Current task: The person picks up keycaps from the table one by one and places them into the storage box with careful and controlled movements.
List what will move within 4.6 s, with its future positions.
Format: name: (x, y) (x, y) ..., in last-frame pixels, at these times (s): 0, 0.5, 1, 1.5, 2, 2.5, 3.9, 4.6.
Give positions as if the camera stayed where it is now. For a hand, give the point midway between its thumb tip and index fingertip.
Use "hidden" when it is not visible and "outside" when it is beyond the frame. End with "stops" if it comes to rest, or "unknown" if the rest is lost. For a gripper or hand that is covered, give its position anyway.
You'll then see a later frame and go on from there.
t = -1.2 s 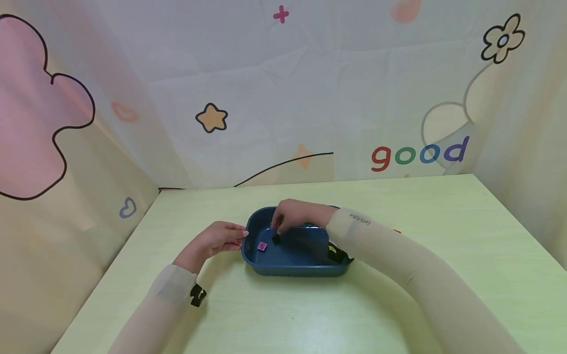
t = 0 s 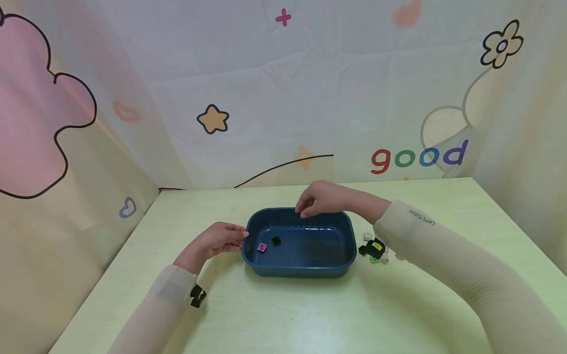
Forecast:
right hand: (301, 212) (322, 209) (343, 207) (365, 211) (384, 218) (395, 233) (396, 250) (395, 247)

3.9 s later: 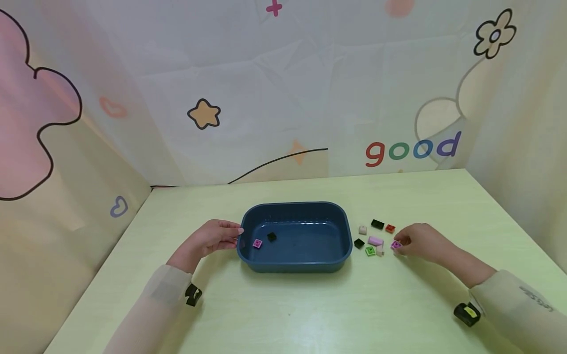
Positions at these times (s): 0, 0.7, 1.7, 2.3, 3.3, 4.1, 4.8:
magenta square keycap: (397, 245) (396, 242) (403, 226) (401, 213) (387, 191) (337, 175) (301, 189)
right hand: (391, 244) (390, 240) (398, 227) (395, 215) (381, 194) (337, 180) (302, 190)

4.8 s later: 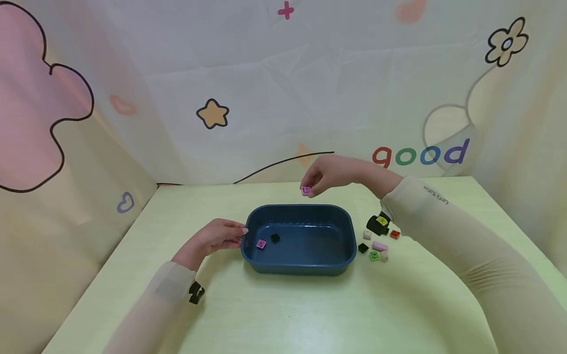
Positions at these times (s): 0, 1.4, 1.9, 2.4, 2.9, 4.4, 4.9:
magenta square keycap: (307, 191) (277, 239) (272, 247) (274, 252) stops
right hand: (308, 192) (279, 236) (276, 244) (276, 248) (276, 249) (281, 239) (295, 224)

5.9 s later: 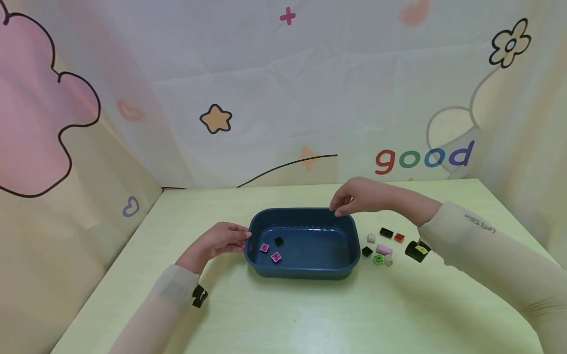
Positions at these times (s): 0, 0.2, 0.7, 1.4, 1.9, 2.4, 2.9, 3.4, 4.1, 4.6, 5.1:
red keycap: (399, 237) (399, 237) (399, 237) (399, 236) (400, 236) (399, 235) (403, 230) (393, 209) (361, 189) (334, 182) (312, 185)
right hand: (333, 212) (345, 211) (374, 212) (393, 229) (397, 235) (395, 236) (399, 231) (387, 213) (360, 193) (334, 186) (314, 188)

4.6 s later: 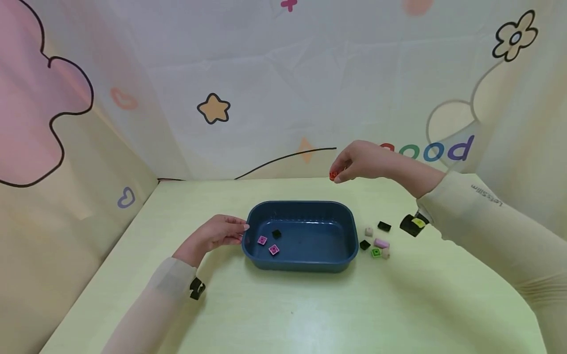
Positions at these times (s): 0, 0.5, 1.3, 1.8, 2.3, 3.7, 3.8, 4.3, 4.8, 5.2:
red keycap: (333, 176) (311, 178) (279, 197) (271, 209) (268, 218) (265, 229) stops
right hand: (333, 180) (313, 182) (282, 199) (275, 208) (272, 218) (269, 226) (269, 226) (271, 225) (272, 216) (278, 207)

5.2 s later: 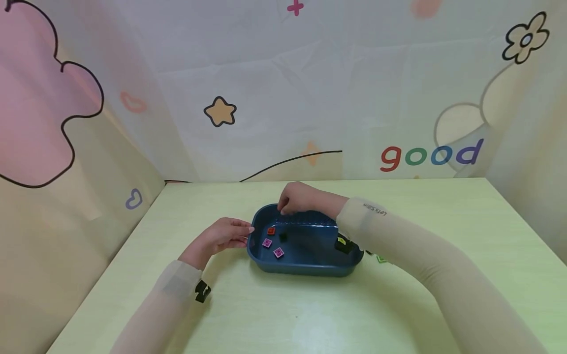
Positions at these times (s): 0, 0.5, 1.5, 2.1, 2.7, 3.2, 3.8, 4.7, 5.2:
black rectangular keycap: (391, 231) (391, 231) (391, 231) (391, 231) (391, 231) (390, 230) (390, 230) (391, 226) (391, 213)
right hand: (283, 209) (293, 199) (333, 197) (374, 206) (388, 217) (389, 223) (387, 228) (388, 226) (388, 214)

